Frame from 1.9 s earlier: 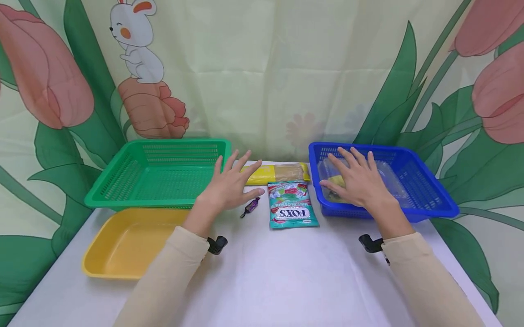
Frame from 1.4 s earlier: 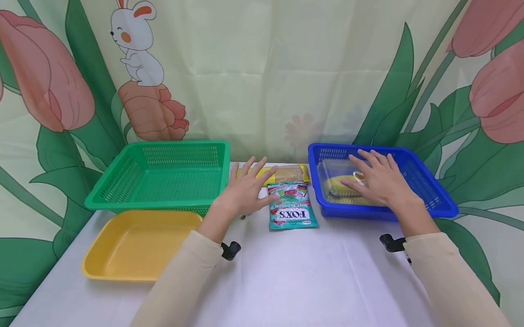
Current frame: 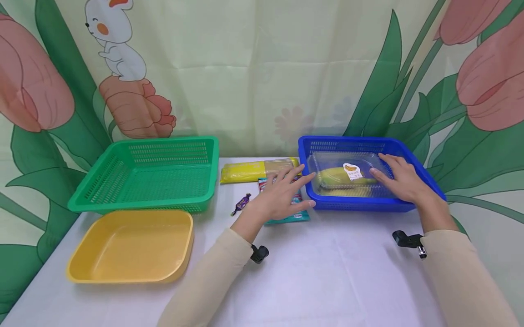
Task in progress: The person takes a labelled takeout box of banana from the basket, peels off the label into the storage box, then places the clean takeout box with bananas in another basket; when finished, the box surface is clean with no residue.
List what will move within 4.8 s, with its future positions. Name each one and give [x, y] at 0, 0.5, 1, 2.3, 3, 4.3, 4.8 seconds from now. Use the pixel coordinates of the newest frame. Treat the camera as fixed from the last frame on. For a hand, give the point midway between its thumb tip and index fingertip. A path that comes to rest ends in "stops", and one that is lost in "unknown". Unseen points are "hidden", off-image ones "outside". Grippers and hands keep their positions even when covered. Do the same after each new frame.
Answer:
clear plastic takeout box of bananas: [350, 175] [350, 175] [348, 175] [354, 171] [365, 165] [318, 173] [294, 176]
white banana sticker label: [353, 172] [353, 172] [352, 172] [355, 166] [364, 158] [319, 162] [297, 167]
left hand: [319, 189] [321, 186] [320, 190] [319, 193] [310, 195] [272, 178] [253, 179]
right hand: [381, 161] [385, 162] [383, 164] [396, 156] [409, 149] [361, 147] [337, 156]

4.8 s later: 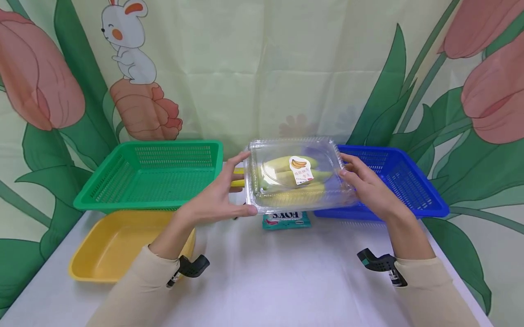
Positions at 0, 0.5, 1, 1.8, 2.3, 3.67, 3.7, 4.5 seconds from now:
clear plastic takeout box of bananas: [297, 176] [281, 188] [267, 206] [262, 232] [263, 244] [266, 244] stops
white banana sticker label: [300, 170] [284, 183] [270, 198] [264, 224] [264, 238] [269, 237] stops
left hand: [257, 181] [238, 188] [225, 206] [224, 231] [226, 243] [232, 243] stops
right hand: [341, 162] [327, 173] [315, 207] [311, 230] [314, 240] [302, 237] [301, 237] [293, 242]

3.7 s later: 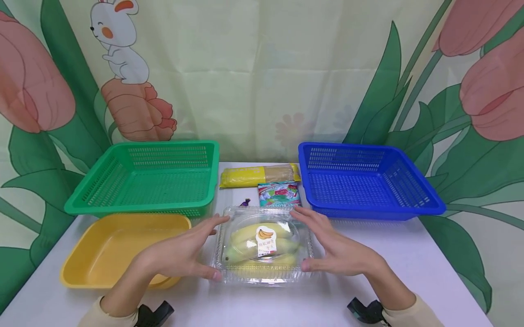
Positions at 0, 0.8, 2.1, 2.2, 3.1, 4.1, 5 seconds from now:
left hand: [229, 246] [229, 246] [262, 239] [263, 240] [271, 249] stops

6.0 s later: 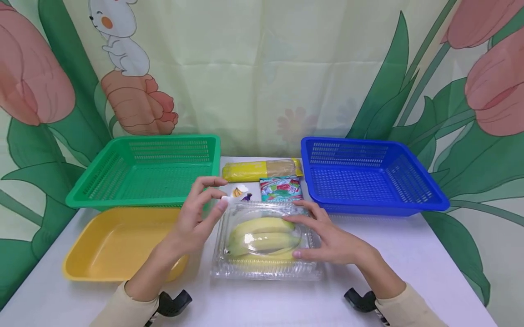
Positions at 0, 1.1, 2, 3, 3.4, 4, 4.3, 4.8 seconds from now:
white banana sticker label: [238, 193] [158, 200] [131, 218] [137, 233] [139, 234] [135, 238] stops
left hand: [228, 206] [153, 213] [127, 229] [131, 244] [136, 246] stops

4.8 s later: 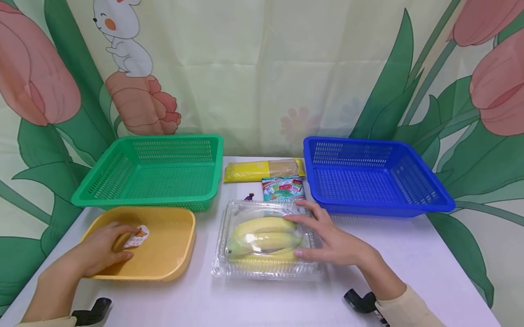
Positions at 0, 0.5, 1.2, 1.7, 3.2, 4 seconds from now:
left hand: [138, 246] [143, 235] [171, 229] [196, 228] [234, 246] [237, 244]
right hand: [293, 237] [293, 237] [293, 237] [293, 237] [299, 235] [309, 246]

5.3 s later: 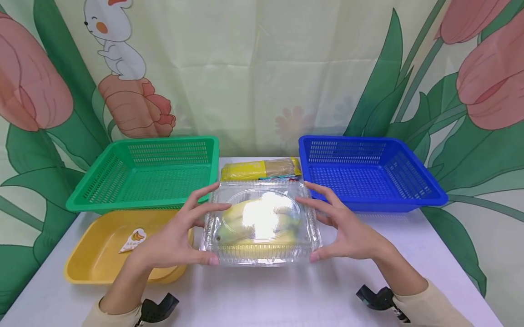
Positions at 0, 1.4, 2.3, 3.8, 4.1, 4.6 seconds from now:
clear plastic takeout box of bananas: [260, 223] [200, 166] [165, 156] [163, 176] stops
left hand: [226, 235] [164, 171] [134, 156] [133, 176] [134, 178] [141, 181]
right hand: [306, 230] [243, 169] [202, 152] [196, 168] [193, 172] [194, 174]

